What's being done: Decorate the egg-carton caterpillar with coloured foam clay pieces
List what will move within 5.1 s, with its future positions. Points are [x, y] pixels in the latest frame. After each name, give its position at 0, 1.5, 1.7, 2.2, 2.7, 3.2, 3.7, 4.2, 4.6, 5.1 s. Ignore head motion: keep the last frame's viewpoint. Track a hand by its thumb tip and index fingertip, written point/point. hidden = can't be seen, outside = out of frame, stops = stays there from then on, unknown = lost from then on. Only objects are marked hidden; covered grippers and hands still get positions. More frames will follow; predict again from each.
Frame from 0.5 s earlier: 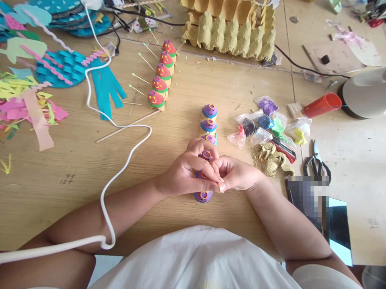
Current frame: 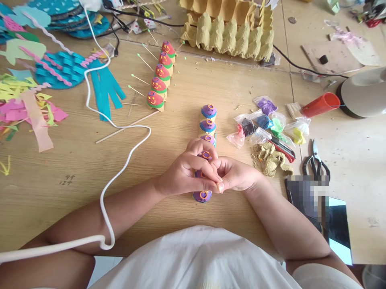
left hand: [222, 189]/[218, 185] [190, 135]/[189, 133] [193, 137]/[193, 134] [207, 155]/[206, 147] [203, 149]/[204, 149] [198, 148]/[200, 147] [202, 153]/[192, 138] [190, 139]/[188, 128] [191, 136]/[189, 127] [191, 136]/[190, 128]
right hand: [216, 190]/[216, 180] [230, 129]/[226, 140] [234, 129]/[232, 144] [256, 123]/[227, 129] [254, 130]/[212, 134] [248, 129]/[201, 141] [232, 142]/[196, 147] [238, 133]/[238, 136] [229, 134]/[226, 139] [220, 150]/[220, 149]

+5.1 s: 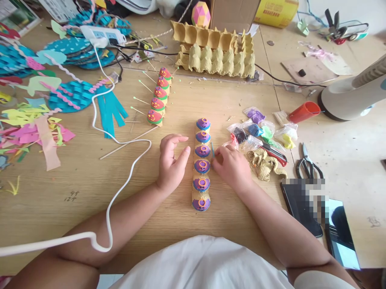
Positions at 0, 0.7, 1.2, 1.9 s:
thin blue sculpting tool: [213, 155] [221, 145] [219, 147] [222, 137]
left hand: [187, 147]/[186, 140] [194, 151]/[194, 141] [194, 148]/[196, 141] [192, 143]/[197, 138]
right hand: [216, 158]/[216, 157] [219, 152]/[222, 154] [215, 149]/[219, 152] [230, 142]/[224, 137]

